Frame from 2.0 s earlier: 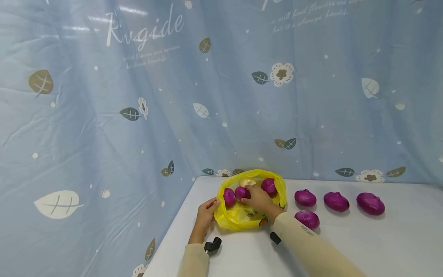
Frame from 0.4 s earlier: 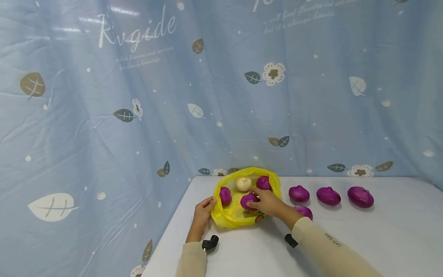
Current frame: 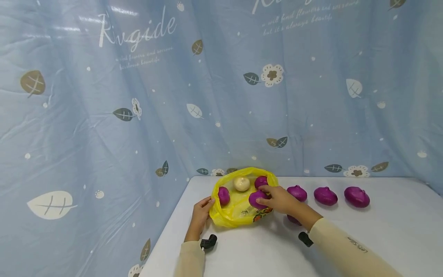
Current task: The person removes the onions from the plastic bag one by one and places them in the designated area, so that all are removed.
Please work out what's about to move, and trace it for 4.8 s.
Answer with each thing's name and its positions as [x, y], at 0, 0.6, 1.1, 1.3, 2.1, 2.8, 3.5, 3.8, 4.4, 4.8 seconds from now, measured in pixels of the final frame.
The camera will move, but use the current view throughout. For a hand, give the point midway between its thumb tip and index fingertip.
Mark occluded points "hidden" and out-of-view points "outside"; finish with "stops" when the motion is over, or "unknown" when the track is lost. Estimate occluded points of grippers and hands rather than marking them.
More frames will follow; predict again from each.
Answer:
purple onion: [259, 200] [281, 197] [305, 196] [313, 200] [326, 214] [332, 219] [331, 220] [332, 220] stops
right hand: [257, 196] [280, 193] [305, 192] [313, 196] [326, 211] [332, 217] [333, 221] [333, 222] [327, 214] [312, 204]

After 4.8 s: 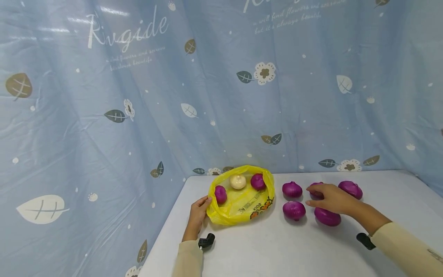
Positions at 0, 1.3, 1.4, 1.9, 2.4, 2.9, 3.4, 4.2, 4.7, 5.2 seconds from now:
purple onion: [258, 182] [257, 182] [257, 182] [257, 182] [256, 182] [252, 189] [254, 187] [271, 186] [280, 187] [291, 187]
right hand: [307, 200] [259, 186] [258, 185] [255, 182] [254, 184] [251, 193] [252, 189] [269, 184] [277, 186] [287, 186]

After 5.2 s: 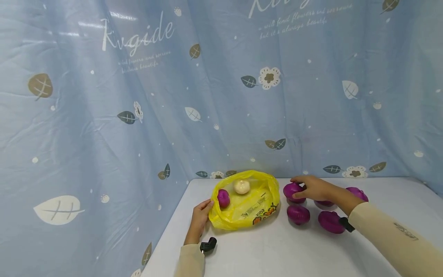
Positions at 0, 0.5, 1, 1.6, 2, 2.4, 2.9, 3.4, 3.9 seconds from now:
purple onion: [294, 192] [304, 191] [319, 192] [341, 200] [356, 209] [366, 218] [368, 223] [369, 227] [368, 228]
right hand: [291, 191] [303, 191] [318, 192] [341, 199] [358, 207] [366, 214] [369, 218] [370, 227] [369, 227]

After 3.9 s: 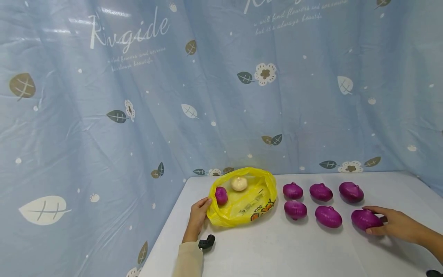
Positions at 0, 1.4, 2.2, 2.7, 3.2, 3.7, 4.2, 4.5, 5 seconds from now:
right hand: [367, 220] [319, 195] [273, 189] [252, 187] [244, 184] [237, 185] [233, 186] [235, 185] [238, 184]

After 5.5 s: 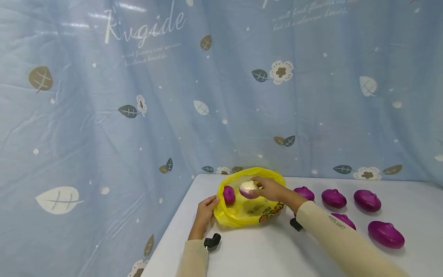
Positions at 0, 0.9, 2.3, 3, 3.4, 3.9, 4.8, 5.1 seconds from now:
white and purple onion: [250, 190] [272, 202] [306, 235] [311, 242] [311, 243] [311, 243] stops
right hand: [249, 188] [275, 200] [310, 233] [314, 243] [314, 246] [313, 243] [277, 206] [264, 198]

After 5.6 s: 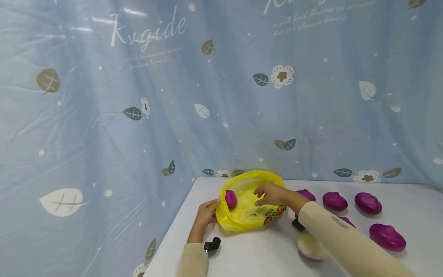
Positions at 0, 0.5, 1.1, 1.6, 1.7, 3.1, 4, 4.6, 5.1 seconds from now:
purple onion: [230, 199] [230, 199] [231, 197] [231, 198] [232, 198] [254, 199] [274, 205] [298, 212] [312, 218]
right hand: [253, 202] [244, 200] [228, 198] [226, 201] [227, 200] [252, 199] [272, 206] [297, 212] [315, 219]

